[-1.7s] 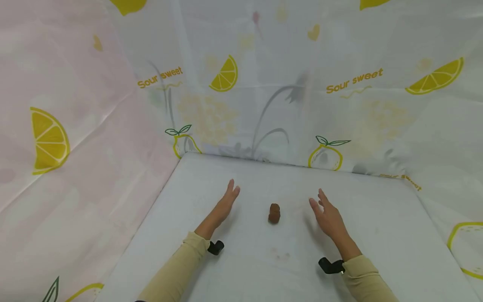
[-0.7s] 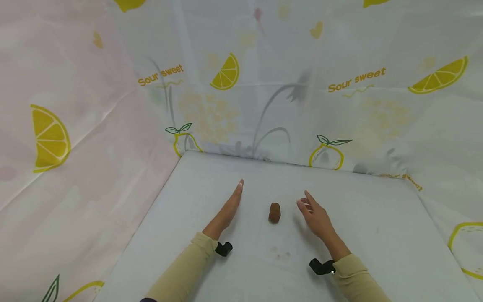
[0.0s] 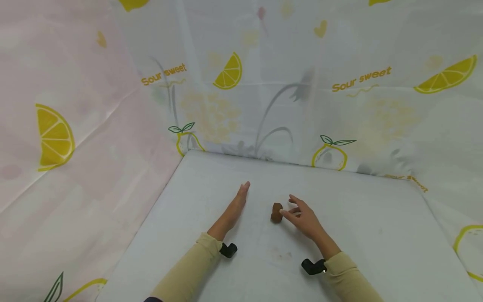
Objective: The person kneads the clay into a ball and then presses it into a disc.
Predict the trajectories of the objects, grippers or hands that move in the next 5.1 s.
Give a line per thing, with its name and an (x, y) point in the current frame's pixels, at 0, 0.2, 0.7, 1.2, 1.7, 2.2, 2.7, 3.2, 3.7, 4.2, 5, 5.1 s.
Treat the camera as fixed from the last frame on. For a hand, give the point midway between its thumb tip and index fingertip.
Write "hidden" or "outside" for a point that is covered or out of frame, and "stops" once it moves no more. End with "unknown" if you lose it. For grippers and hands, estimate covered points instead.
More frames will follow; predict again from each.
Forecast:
brown lump of clay: (276, 212) (276, 212) (276, 212) (277, 212) (276, 208) (272, 204) (272, 201) (271, 199) (271, 201) (272, 201) (265, 204) (266, 202)
left hand: (243, 185) (243, 184) (245, 185) (249, 183) (252, 181) (253, 180) (256, 180) (259, 180) (258, 178) (257, 175) (257, 177) (259, 179)
right hand: (282, 203) (278, 206) (273, 209) (272, 209) (272, 206) (268, 203) (267, 200) (266, 197) (265, 200) (268, 192) (264, 199) (264, 196)

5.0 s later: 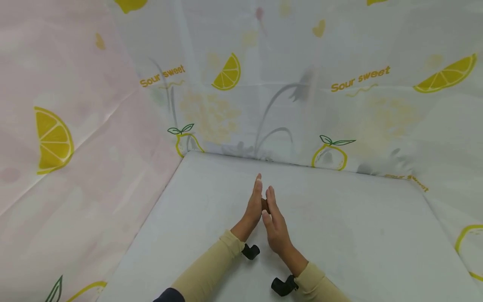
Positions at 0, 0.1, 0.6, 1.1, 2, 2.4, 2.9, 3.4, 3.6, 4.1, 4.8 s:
brown lump of clay: (265, 205) (265, 203) (273, 205) (268, 207) (273, 202) (272, 202) (269, 200) (272, 203) (277, 203) (270, 203) (278, 202)
left hand: (256, 178) (258, 180) (265, 183) (255, 176) (265, 184) (262, 174) (259, 173) (264, 182) (267, 184) (257, 171) (268, 183)
right hand: (264, 200) (263, 197) (277, 181) (269, 193) (277, 177) (275, 185) (267, 192) (277, 178) (282, 175) (272, 189) (283, 173)

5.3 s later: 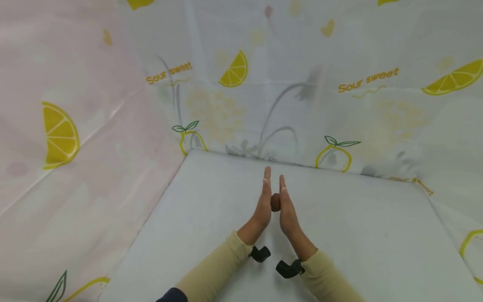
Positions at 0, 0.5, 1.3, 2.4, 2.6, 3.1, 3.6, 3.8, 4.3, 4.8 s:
brown lump of clay: (275, 202) (273, 203) (280, 201) (284, 203) (285, 203) (274, 204) (282, 203) (284, 203) (275, 203) (280, 205)
left hand: (263, 173) (260, 175) (266, 176) (274, 182) (275, 183) (261, 170) (272, 182) (273, 182) (264, 170) (272, 179)
right hand: (280, 182) (275, 189) (284, 179) (290, 173) (290, 174) (276, 192) (289, 173) (290, 172) (276, 191) (288, 178)

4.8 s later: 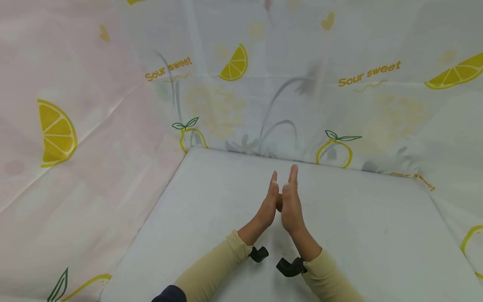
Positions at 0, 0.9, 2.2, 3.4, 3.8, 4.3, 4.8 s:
left hand: (272, 176) (269, 166) (272, 175) (273, 182) (267, 175) (262, 168) (272, 179)
right hand: (288, 175) (280, 190) (292, 178) (289, 171) (287, 175) (274, 186) (287, 175)

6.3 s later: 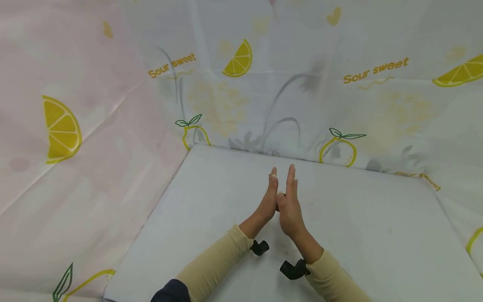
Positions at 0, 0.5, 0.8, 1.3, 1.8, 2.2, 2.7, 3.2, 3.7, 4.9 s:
brown lump of clay: (278, 204) (288, 201) (285, 202) (277, 204) (281, 202) (290, 200) (279, 205) (279, 202) (283, 204) (277, 205)
left hand: (271, 171) (279, 178) (276, 173) (267, 169) (272, 176) (280, 175) (273, 166) unknown
right hand: (282, 178) (294, 169) (290, 175) (280, 183) (286, 173) (297, 169) (284, 185) (278, 188) (289, 173) (282, 184)

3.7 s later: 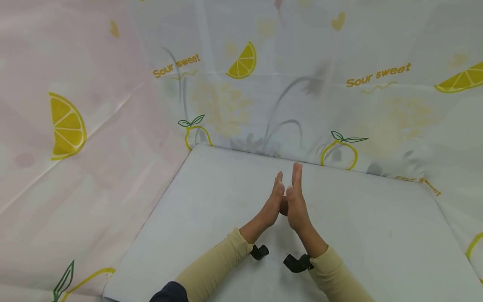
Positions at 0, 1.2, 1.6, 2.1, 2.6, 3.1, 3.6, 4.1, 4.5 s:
left hand: (278, 176) (273, 169) (276, 175) (276, 175) (270, 166) (275, 175) (270, 169) (265, 165) (277, 175)
right hand: (292, 175) (284, 185) (290, 175) (293, 173) (281, 187) (292, 170) (290, 175) (284, 185) (293, 177)

